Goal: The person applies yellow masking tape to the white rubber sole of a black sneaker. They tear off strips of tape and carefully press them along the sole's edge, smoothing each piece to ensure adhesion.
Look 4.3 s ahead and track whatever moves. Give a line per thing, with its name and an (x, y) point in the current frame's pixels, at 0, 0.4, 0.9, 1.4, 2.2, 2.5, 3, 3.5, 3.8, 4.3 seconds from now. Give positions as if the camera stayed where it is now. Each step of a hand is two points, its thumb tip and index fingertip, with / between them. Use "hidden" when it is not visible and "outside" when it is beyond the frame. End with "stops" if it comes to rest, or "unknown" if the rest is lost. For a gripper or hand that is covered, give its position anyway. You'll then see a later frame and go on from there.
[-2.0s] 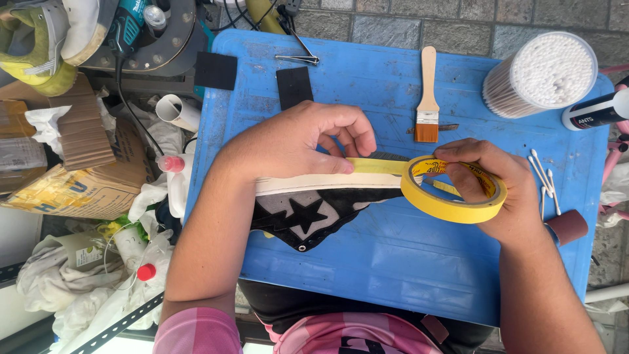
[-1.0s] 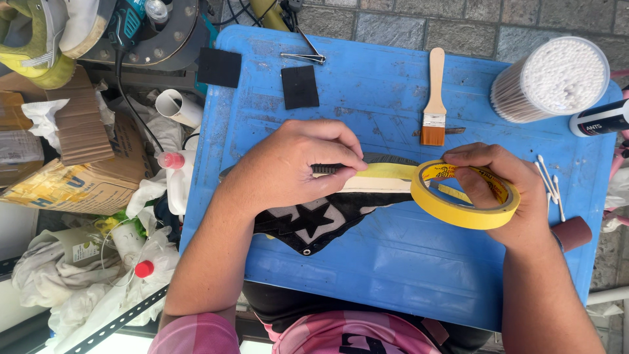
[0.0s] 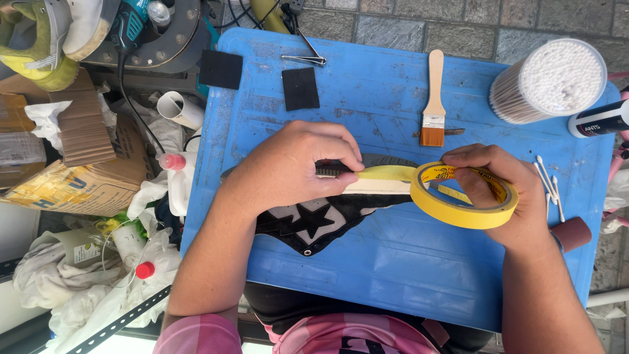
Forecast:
yellow masking tape roll: (464, 195) (458, 188) (458, 192) (460, 193) (463, 187) (466, 181) (465, 182) (468, 178) (468, 184) (470, 166)
black sneaker with star and white sole: (322, 206) (323, 205) (322, 205) (320, 204) (318, 199) (318, 199) (318, 200) (319, 199) (319, 198) (319, 193)
long strip of yellow tape: (385, 173) (393, 166) (388, 169) (388, 170) hidden hidden hidden hidden hidden (380, 160)
left hand: (354, 181)/(357, 168) (376, 170)/(381, 159) (396, 177)/(391, 168) (393, 178)/(387, 167) (394, 173)/(384, 163) (394, 171)/(386, 164) (395, 171)/(387, 163) (395, 169)/(390, 162) (392, 167)/(395, 159) (394, 161)/(396, 155)
right hand: (462, 170)/(452, 162) (453, 169)/(450, 159) (442, 174)/(448, 163) (447, 176)/(451, 169) (447, 181)/(450, 172) (450, 184)/(453, 182) (450, 186)/(444, 182) (461, 185)/(456, 178) (461, 189)/(453, 172) (441, 187)/(469, 190)

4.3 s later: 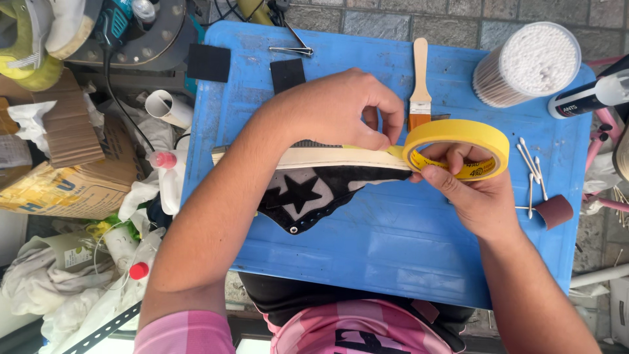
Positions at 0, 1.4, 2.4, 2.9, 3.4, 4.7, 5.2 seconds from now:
yellow masking tape roll: (456, 150) (456, 167) (453, 158) (456, 161) (457, 159) (455, 164) (454, 165)
left hand: (383, 148)/(385, 142) (387, 163)/(384, 153) (382, 154)/(385, 146) (385, 158)/(387, 150) (384, 158)/(382, 148) (398, 149)/(392, 135) (391, 146)/(394, 128)
right hand: (429, 172)/(456, 174) (433, 170)/(443, 168) (430, 172)/(448, 171) (433, 171)/(454, 169) (440, 158)/(451, 156) (441, 155)/(456, 156) (437, 152)/(456, 155)

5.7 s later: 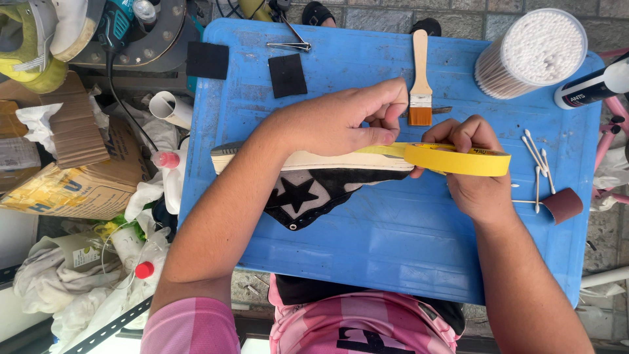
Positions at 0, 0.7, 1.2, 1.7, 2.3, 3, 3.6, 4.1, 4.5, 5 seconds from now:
yellow masking tape roll: (457, 159) (455, 161) (456, 160) (457, 163) (459, 159) (462, 151) stops
small yellow utility knife: hidden hidden hidden hidden hidden (448, 174) (449, 189) (414, 180) (413, 177) (412, 175)
left hand: (396, 140)/(386, 120) (389, 147)/(377, 127) (386, 152)/(391, 147) (391, 163)/(394, 153) (397, 153)/(409, 128) (419, 163)/(435, 148) (426, 169)/(446, 151) (424, 169)/(448, 152) (426, 169)/(447, 152) (429, 165)/(446, 145)
right hand: (440, 148)/(459, 149) (441, 154)/(460, 150) (444, 152)/(465, 150) (444, 153)/(467, 150) (445, 150)/(466, 145) (458, 168)/(473, 139) (447, 202)/(451, 189) (409, 191)/(420, 187) (408, 188)/(416, 183) (407, 183)/(416, 184)

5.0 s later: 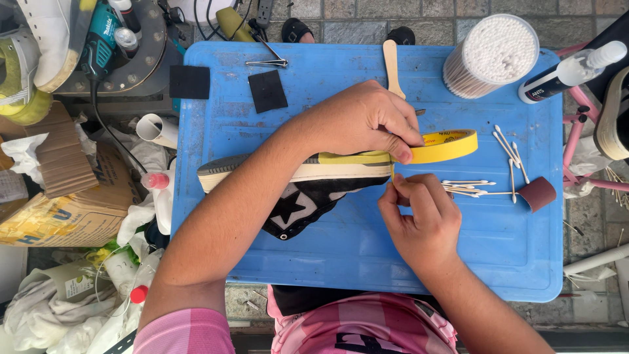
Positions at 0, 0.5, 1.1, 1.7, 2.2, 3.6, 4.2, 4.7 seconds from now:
yellow masking tape roll: (436, 147) (436, 141) (393, 82) (375, 98) (373, 100) stops
small yellow utility knife: (393, 176) (391, 170) (428, 181) hidden hidden (425, 182) stops
left hand: (409, 165)/(423, 145) (409, 161)/(422, 141) (391, 113)/(392, 97) (372, 128)/(376, 107) (380, 112)/(379, 104) (343, 165)/(348, 153) (332, 165)/(332, 155) (332, 159)/(330, 147)
right hand: (391, 184)/(398, 184) (387, 180)/(395, 178) (426, 185)/(431, 174) (383, 159)/(381, 158) (382, 157)/(382, 157) (379, 168)/(376, 154) (382, 164)/(385, 157) (376, 160)/(371, 149)

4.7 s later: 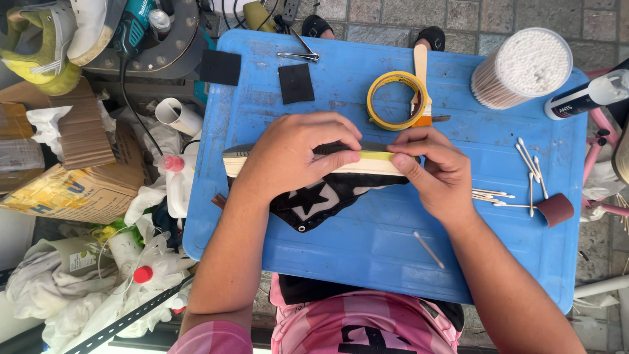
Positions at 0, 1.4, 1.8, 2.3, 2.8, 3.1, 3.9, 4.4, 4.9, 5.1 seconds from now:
yellow masking tape roll: (396, 100) (396, 100) (396, 100) (396, 100) (396, 100) (396, 100) (443, 135) (446, 125) stops
black sneaker with star and white sole: (314, 184) (317, 190) (317, 189) (318, 185) (316, 185) (314, 181) (314, 167) (315, 186) stops
long strip of yellow tape: (372, 155) (384, 167) (380, 165) (379, 156) (381, 163) (388, 162) (394, 128) (400, 174) stops
left hand: (355, 155)/(354, 144) (372, 164)/(374, 160) (356, 161)/(357, 155) (350, 154)/(351, 146) (349, 163)/(350, 153) (346, 161)/(347, 153) (372, 132)/(381, 108) (433, 128)/(434, 107) (425, 128)/(418, 122) (418, 134)/(415, 123)
right hand: (395, 162)/(392, 151) (398, 173)/(395, 163) (408, 170)/(405, 161) (410, 162)/(397, 152) (415, 175)/(402, 158) (416, 143)/(407, 122) (438, 166)/(447, 149) (432, 158)/(442, 141) (425, 158)/(435, 139) (427, 156)/(437, 137)

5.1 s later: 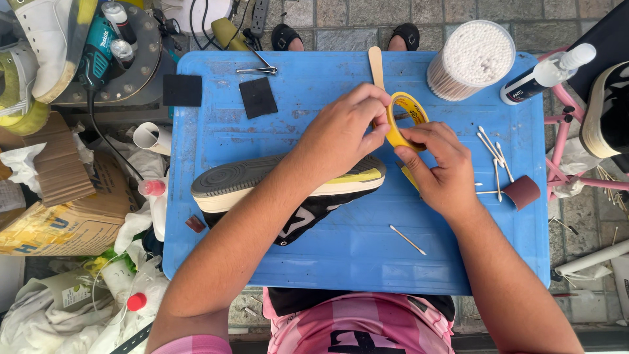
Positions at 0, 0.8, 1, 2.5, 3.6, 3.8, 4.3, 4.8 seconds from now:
yellow masking tape roll: (407, 123) (398, 136) (397, 136) (395, 114) (394, 113) (394, 113) (387, 110) (387, 108)
small yellow utility knife: (410, 178) (418, 177) (422, 174) (411, 145) (396, 156) stops
wooden-handled paintbrush: (378, 84) (378, 84) (378, 84) (378, 84) (378, 84) (378, 84) (361, 91) (355, 88)
left hand: (385, 133)/(380, 122) (378, 143)/(365, 133) (375, 145)/(361, 120) (365, 141)/(370, 132) (362, 136)/(370, 128) (361, 138)/(370, 129) (364, 135)/(370, 132) (371, 130)/(389, 107)
right hand: (397, 152)/(403, 133) (411, 182)/(414, 168) (423, 177)/(423, 169) (400, 147)/(414, 131) (385, 153)/(387, 147) (386, 153)/(388, 149) (384, 154)/(384, 147) (402, 156)/(405, 145)

